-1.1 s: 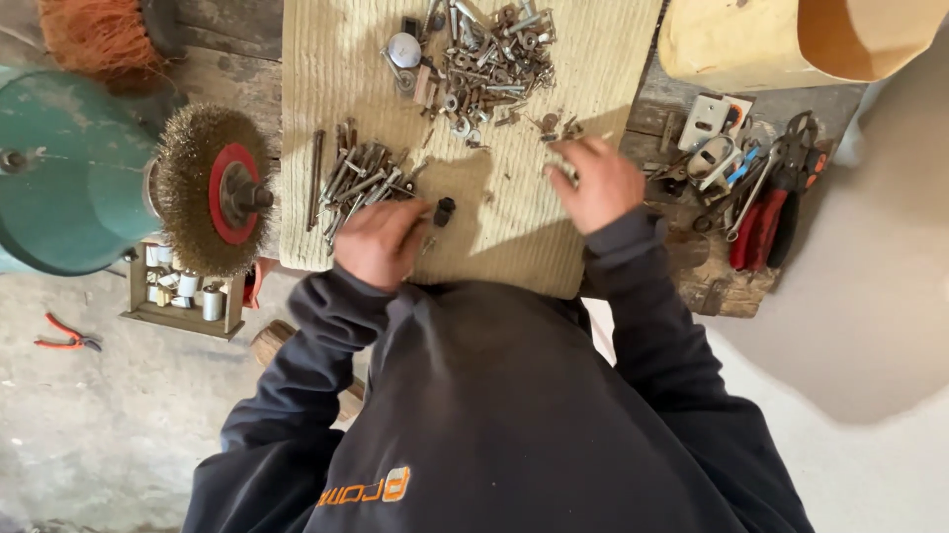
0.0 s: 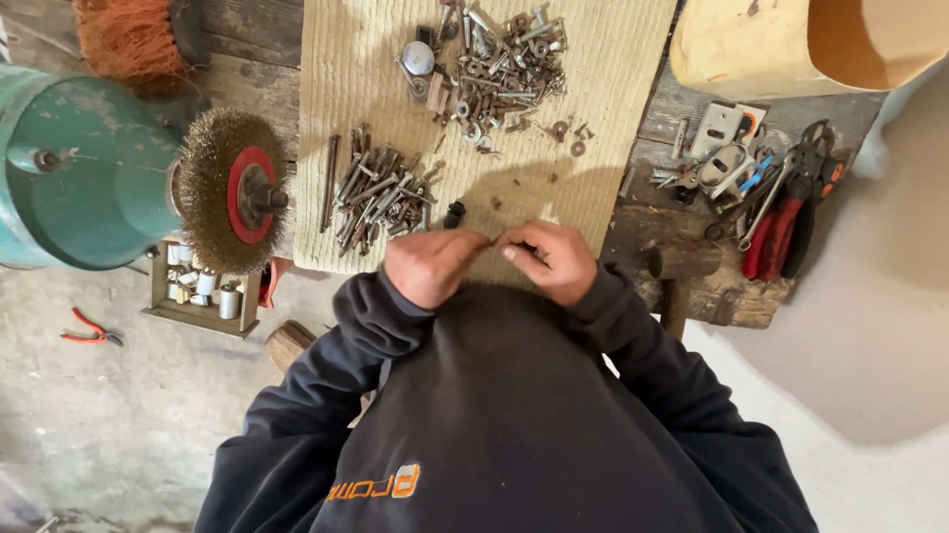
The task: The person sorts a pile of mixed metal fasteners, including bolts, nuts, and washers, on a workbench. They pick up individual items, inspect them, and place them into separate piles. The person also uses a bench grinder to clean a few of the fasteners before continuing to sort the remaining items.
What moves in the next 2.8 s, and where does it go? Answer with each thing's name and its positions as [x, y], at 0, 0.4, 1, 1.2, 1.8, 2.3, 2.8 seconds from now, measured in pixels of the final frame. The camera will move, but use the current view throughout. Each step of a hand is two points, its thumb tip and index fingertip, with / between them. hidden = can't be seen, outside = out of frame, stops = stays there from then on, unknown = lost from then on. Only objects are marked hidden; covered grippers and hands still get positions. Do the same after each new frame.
black plastic cap: [454, 215] [454, 215] [454, 215] [454, 215] [454, 221] [454, 226] [479, 218]
small thin bolt: [491, 243] [418, 195] hidden hidden hidden hidden hidden
left hand: [462, 249]/[478, 235] [408, 215]/[411, 196] [451, 242]/[458, 228] [451, 241]/[456, 229] [442, 224]/[461, 214] [372, 222]/[388, 198] [382, 226]/[389, 211]
right hand: [509, 250]/[507, 242] [569, 160]/[575, 149] [566, 132]/[567, 120] [567, 134]/[573, 122] [476, 230]/[477, 209] [459, 223]/[464, 210] [487, 209]/[482, 202]

